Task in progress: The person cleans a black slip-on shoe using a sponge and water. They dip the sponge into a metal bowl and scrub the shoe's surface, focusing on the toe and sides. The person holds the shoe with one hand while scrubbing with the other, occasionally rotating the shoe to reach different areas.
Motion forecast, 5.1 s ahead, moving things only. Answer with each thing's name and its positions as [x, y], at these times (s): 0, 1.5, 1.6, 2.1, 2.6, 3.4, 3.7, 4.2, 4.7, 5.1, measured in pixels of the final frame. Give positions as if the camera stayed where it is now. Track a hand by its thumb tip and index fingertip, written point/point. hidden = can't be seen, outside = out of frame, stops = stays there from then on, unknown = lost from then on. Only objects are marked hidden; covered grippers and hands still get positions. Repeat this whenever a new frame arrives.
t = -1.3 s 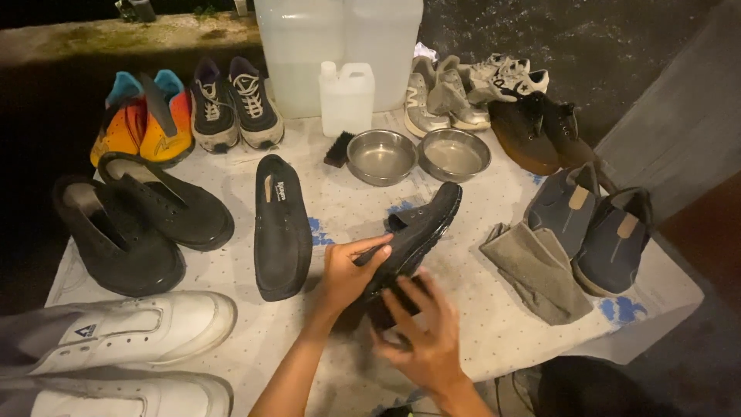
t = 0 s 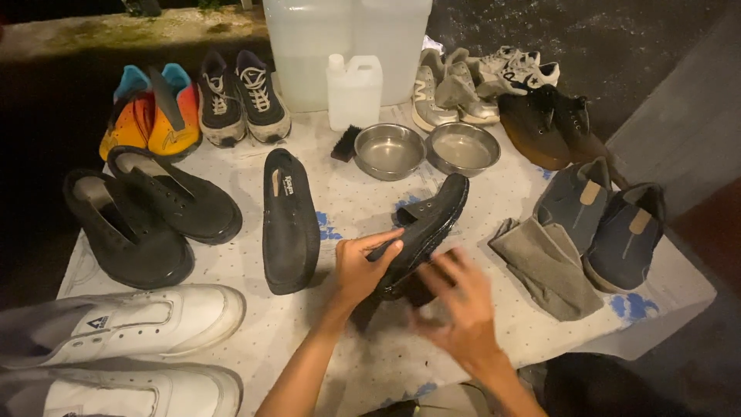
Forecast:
black scrubbing sponge: [428, 286] [420, 285] [442, 255] [414, 288] [441, 256] [437, 259] [442, 250] [454, 241] [458, 221] [457, 234]
right hand: [405, 307]/[424, 270] [402, 303]/[401, 274] [426, 274]/[431, 239] [396, 311]/[399, 276] [421, 279]/[428, 242] [422, 280]/[422, 244] [426, 270]/[429, 235] [436, 262]/[440, 227] [442, 240]/[446, 207] [439, 256]/[438, 226]

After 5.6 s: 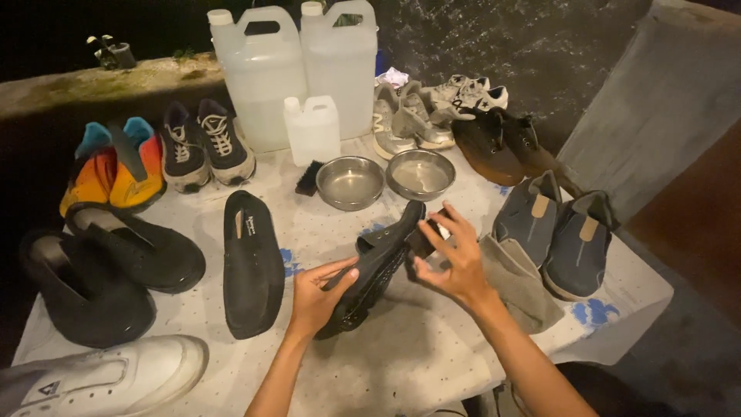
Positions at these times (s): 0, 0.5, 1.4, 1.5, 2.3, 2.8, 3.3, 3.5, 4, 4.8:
black scrubbing sponge: [430, 236] [419, 254] [424, 234] [423, 238] [434, 220] [439, 212] [436, 215] [438, 218] [439, 215] [444, 209]
left hand: [360, 273]/[356, 258] [352, 274]/[349, 259] [342, 271]/[340, 257] [345, 269]/[341, 257] [349, 276]/[345, 260] stops
right hand: [414, 259]/[416, 228] [405, 275]/[404, 244] [411, 255]/[413, 223] [411, 255]/[411, 224] [425, 228]/[426, 205] [430, 218]/[433, 197] [430, 222]/[430, 202] [433, 223]/[429, 204] [436, 219]/[430, 201] [438, 223]/[434, 199]

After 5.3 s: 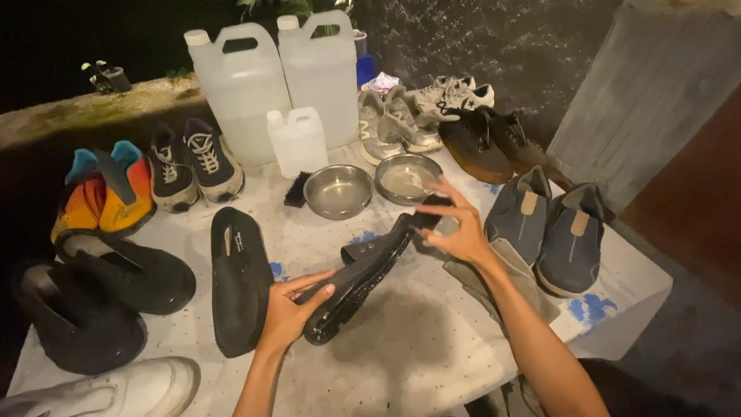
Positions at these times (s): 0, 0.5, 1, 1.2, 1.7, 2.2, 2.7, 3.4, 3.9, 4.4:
black scrubbing sponge: [431, 214] [422, 226] [422, 225] [416, 234] [407, 255] [414, 256] [391, 286] [379, 299] [347, 334] [359, 325]
right hand: [423, 231]/[417, 207] [421, 246]/[408, 225] [412, 243]/[407, 223] [403, 252]/[398, 231] [385, 274]/[384, 246] [394, 269]/[396, 248] [367, 303]/[367, 278] [357, 325]/[365, 291] [332, 363]/[328, 325] [340, 353]/[341, 319]

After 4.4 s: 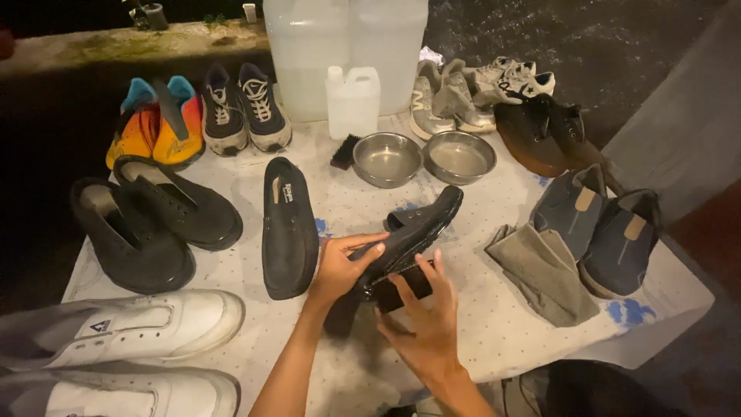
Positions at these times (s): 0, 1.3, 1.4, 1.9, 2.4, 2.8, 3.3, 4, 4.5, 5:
black scrubbing sponge: [404, 288] [396, 304] [405, 300] [389, 299] [387, 305] [385, 305] [412, 287] [433, 254] [403, 287] [422, 277]
left hand: [384, 245]/[388, 236] [386, 245]/[388, 231] [388, 245]/[391, 231] [388, 247]/[390, 229] [391, 246]/[394, 229] [390, 247]/[393, 227] [389, 246]/[389, 226] [388, 245]/[387, 222] [382, 239]/[379, 216] [384, 245]/[383, 223]
right hand: [381, 311]/[389, 279] [369, 319]/[379, 292] [380, 310]/[388, 287] [366, 312]/[380, 281] [374, 319]/[365, 295] [363, 323]/[361, 300] [392, 311]/[429, 256] [415, 276]/[424, 240] [387, 311]/[386, 281] [400, 300]/[407, 269]

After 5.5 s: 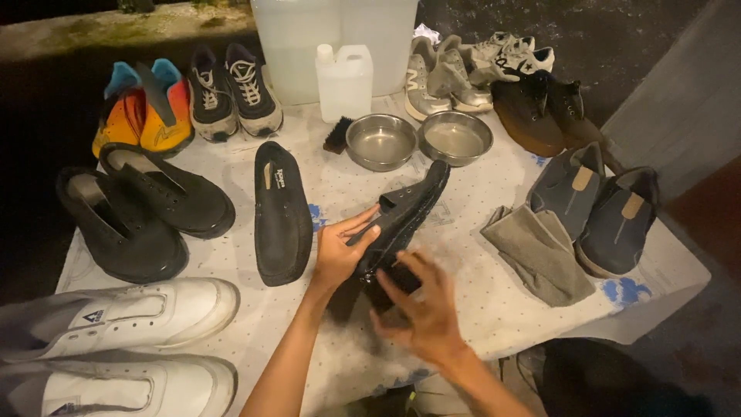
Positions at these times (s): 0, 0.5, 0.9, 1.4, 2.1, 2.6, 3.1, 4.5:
black scrubbing sponge: [394, 285] [411, 273] [439, 240] [429, 254] [441, 237] [431, 251] [395, 291] [437, 219]
right hand: [371, 307]/[379, 274] [387, 292]/[398, 263] [417, 259]/[426, 228] [409, 276]/[414, 240] [419, 255]/[429, 223] [407, 273]/[417, 238] [371, 314]/[380, 282] [416, 244]/[423, 211]

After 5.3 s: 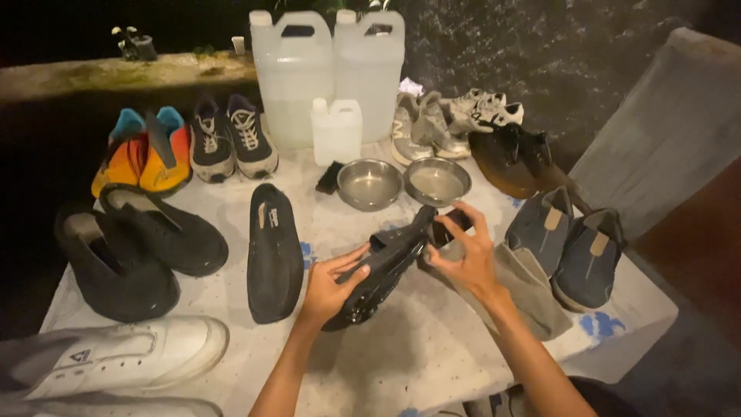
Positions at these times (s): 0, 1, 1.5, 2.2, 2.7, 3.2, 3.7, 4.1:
right hand: [429, 245]/[437, 218] [432, 248]/[439, 218] [433, 238]/[442, 210] [438, 249]/[438, 219] [436, 241]/[441, 213] [433, 241]/[440, 213] [425, 252]/[430, 221] [436, 228]/[440, 205]

